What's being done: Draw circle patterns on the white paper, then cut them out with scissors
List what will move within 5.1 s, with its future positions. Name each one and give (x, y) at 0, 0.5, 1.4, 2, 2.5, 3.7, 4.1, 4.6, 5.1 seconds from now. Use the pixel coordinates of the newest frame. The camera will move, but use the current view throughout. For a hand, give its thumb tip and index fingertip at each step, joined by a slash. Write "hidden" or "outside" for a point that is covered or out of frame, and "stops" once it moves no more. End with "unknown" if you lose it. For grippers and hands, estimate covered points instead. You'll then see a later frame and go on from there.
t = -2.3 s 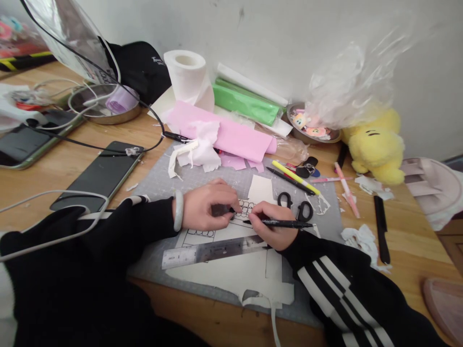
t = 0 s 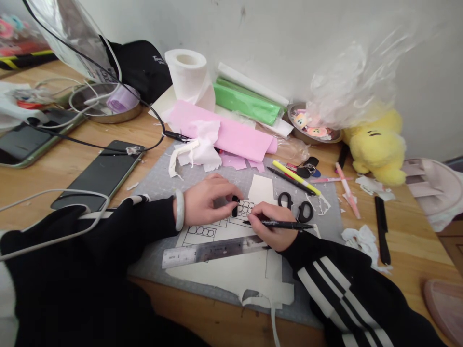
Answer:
black marker pen: (279, 225) (279, 224) (278, 225) (277, 224) (276, 224) (279, 224) (272, 232) (270, 236) (267, 238)
left hand: (235, 204)/(241, 202) (235, 203)/(243, 201) (234, 208)/(243, 209) (232, 208)/(244, 210) (233, 210)/(244, 212) (231, 214)/(240, 218) stops
right hand: (251, 216)/(252, 224) (251, 215)/(253, 223) (250, 215)/(251, 223) (251, 215)/(252, 223) (250, 216)/(251, 224) (251, 215)/(252, 222) (244, 223)/(243, 222) (241, 230)/(241, 227) (242, 228)/(240, 230)

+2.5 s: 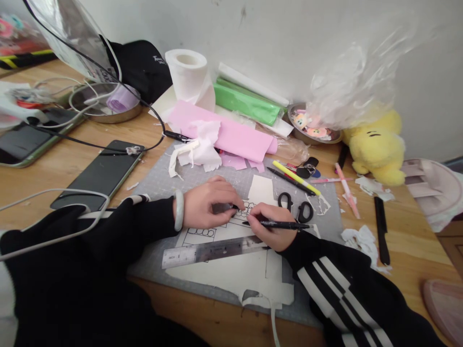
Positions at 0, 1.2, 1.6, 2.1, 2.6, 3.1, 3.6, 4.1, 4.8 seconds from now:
black marker pen: (276, 225) (279, 224) (272, 232) (269, 236) stops
right hand: (250, 216)/(251, 224) (251, 215)/(252, 222) (244, 223)/(243, 222) (241, 230)/(241, 227) (242, 229)/(240, 230) (245, 226)/(242, 229) (245, 224)/(243, 227) (244, 223)/(243, 225) (244, 227)/(243, 230)

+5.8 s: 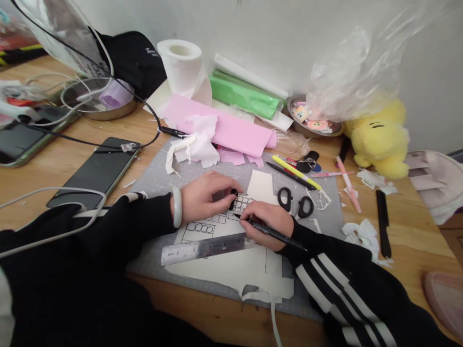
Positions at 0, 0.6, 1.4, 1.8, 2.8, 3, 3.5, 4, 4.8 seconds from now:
black marker pen: (271, 232) (276, 225) (264, 228) (263, 229) (264, 229) (264, 230) (267, 230) (269, 236) (272, 236)
right hand: (244, 221)/(242, 222) (248, 212)/(247, 214) (244, 220)/(238, 217) (243, 221)/(237, 218) (244, 223)/(237, 220) (244, 223)/(237, 221) (247, 224)/(241, 223) (249, 228)/(240, 229) (250, 227)/(242, 229)

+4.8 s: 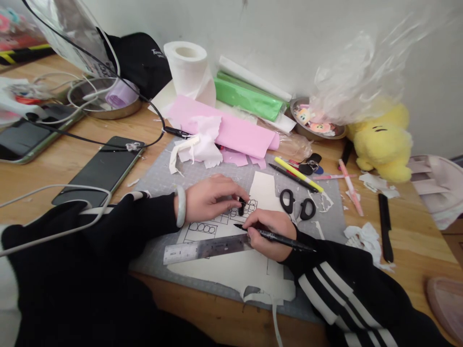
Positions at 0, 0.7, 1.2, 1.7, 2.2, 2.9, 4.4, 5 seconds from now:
black marker pen: (275, 237) (274, 237) (267, 247) (268, 247) (266, 247) (272, 241) (275, 236) (279, 231)
left hand: (240, 204)/(248, 203) (239, 206)/(247, 207) (238, 211)/(249, 214) (238, 211)/(250, 212) (241, 211)/(250, 212) (241, 211)/(250, 211) stops
right hand: (253, 228)/(244, 230) (253, 229)/(244, 231) (250, 228)/(243, 230) (251, 227)/(244, 230) (250, 227)/(243, 230) (253, 225)/(248, 228) (255, 221)/(250, 223) (259, 218)/(252, 220)

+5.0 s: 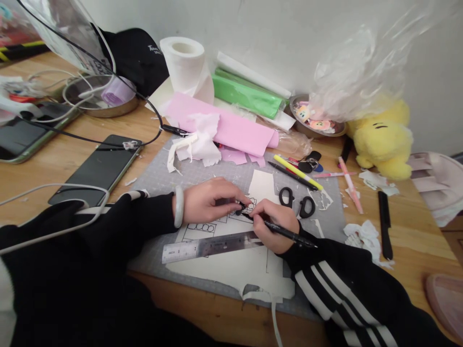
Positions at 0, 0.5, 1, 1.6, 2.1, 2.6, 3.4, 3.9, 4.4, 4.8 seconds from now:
black marker pen: (279, 229) (276, 213) (270, 196) (269, 193) (269, 197) (270, 198) (273, 200) (272, 201) (267, 204) (267, 204)
right hand: (258, 216)/(251, 218) (254, 208)/(253, 211) (252, 196)/(252, 201) (250, 196)/(251, 201) (252, 201)/(251, 205) (253, 200)/(252, 205) (256, 202)/(254, 207) (252, 206)/(252, 211) (250, 210)/(249, 214) (249, 209)/(249, 215)

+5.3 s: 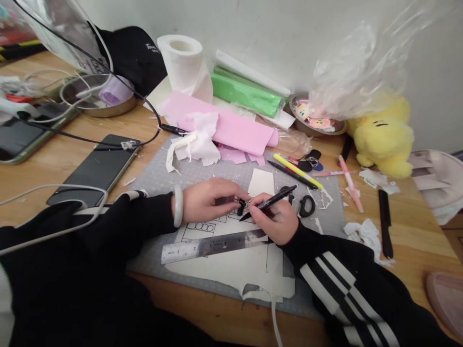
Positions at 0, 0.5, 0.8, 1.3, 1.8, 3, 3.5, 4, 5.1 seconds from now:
black marker pen: (268, 203) (267, 204) (267, 204) (271, 203) (278, 200) (263, 248) (263, 248) (264, 248) (274, 209)
right hand: (248, 208)/(249, 214) (249, 209)/(249, 215) (248, 210)/(249, 215) (251, 209)/(251, 214) (260, 205)/(258, 211) (243, 229)/(242, 227) (245, 230)/(242, 229) (246, 229)/(243, 230) (256, 207)/(252, 210)

